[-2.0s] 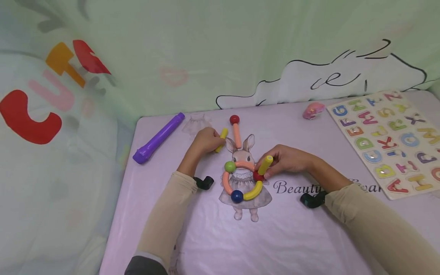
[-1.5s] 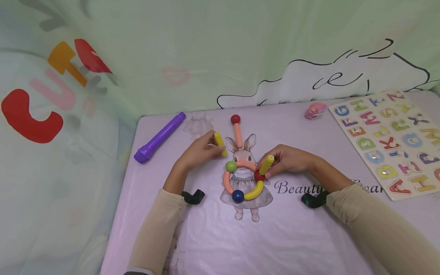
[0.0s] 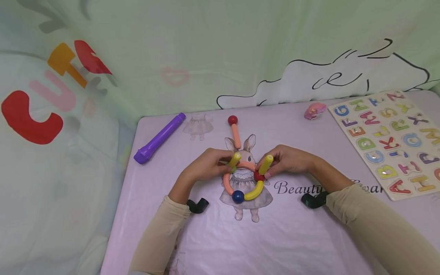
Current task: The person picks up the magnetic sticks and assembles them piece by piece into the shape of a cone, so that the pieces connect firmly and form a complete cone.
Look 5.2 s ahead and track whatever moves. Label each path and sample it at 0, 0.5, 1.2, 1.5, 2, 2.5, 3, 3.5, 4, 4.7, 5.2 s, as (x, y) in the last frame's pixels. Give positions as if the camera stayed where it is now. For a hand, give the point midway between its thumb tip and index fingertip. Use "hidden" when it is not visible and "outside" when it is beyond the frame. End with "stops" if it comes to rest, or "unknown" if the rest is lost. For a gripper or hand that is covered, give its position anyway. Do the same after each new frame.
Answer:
straight orange magnetic stick: (236, 136) (236, 136) (236, 136) (236, 136) (236, 136) (236, 136) (228, 119) (227, 126) (227, 129) (217, 139) (214, 153)
red magnetic ball: (232, 120) (232, 120) (232, 120) (232, 120) (232, 120) (232, 120) (235, 121) (234, 125) (267, 130) stops
left hand: (244, 167) (244, 167) (244, 168) (243, 168) (235, 138) (242, 117) (243, 122) (239, 125) (238, 128) (234, 130) (228, 147)

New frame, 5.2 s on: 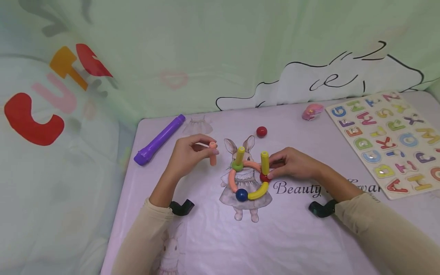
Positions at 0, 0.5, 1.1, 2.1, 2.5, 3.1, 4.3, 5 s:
straight orange magnetic stick: (213, 153) (234, 175) (245, 182) (243, 180) (244, 181) (244, 183) stops
left hand: (227, 147) (248, 170) (259, 178) (258, 177) (258, 177) (259, 180) (252, 190) (242, 166)
right hand: (274, 173) (275, 173) (274, 173) (275, 173) (274, 172) (275, 173) (272, 175) (274, 162)

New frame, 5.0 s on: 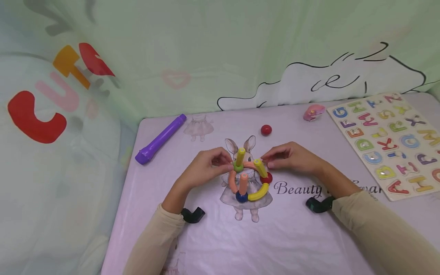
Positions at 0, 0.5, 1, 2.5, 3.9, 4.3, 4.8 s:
red magnetic ball: (266, 130) (266, 130) (265, 130) (246, 148) (245, 154) (249, 157) (250, 158)
left hand: (242, 165) (252, 158) (254, 165) (251, 162) (253, 163) stops
right hand: (274, 162) (276, 133) (273, 133) (253, 149) (267, 174) (270, 177) (270, 178)

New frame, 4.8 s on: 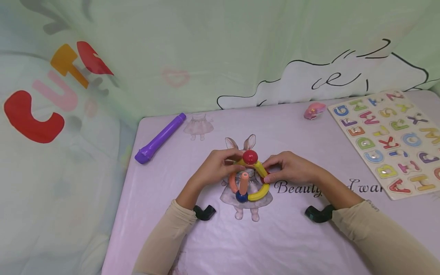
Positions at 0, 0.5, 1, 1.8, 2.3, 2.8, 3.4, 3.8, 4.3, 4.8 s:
magnetic stick and ball ring structure: (250, 180) (251, 180) (249, 179) (253, 173) (251, 170) stops
yellow magnetic stick: (242, 162) (243, 164) (242, 162) (254, 155) hidden hidden hidden hidden (260, 159) (257, 162)
straight orange magnetic stick: (244, 183) (244, 183) (242, 181) (239, 168) (237, 164) (241, 164) (243, 163) (241, 158) hidden hidden
red magnetic ball: (250, 157) (253, 162) (254, 161) (261, 153) (260, 152) (255, 154) (253, 156) (252, 155) (252, 153) (249, 152)
left hand: (256, 164) (257, 166) (249, 160) (251, 175) (249, 171) (250, 172) (252, 171) (251, 162) (259, 164) (257, 159)
right hand: (270, 177) (271, 177) (270, 179) (274, 177) (273, 157) (265, 161) (264, 162) (265, 164) (268, 160) (265, 163)

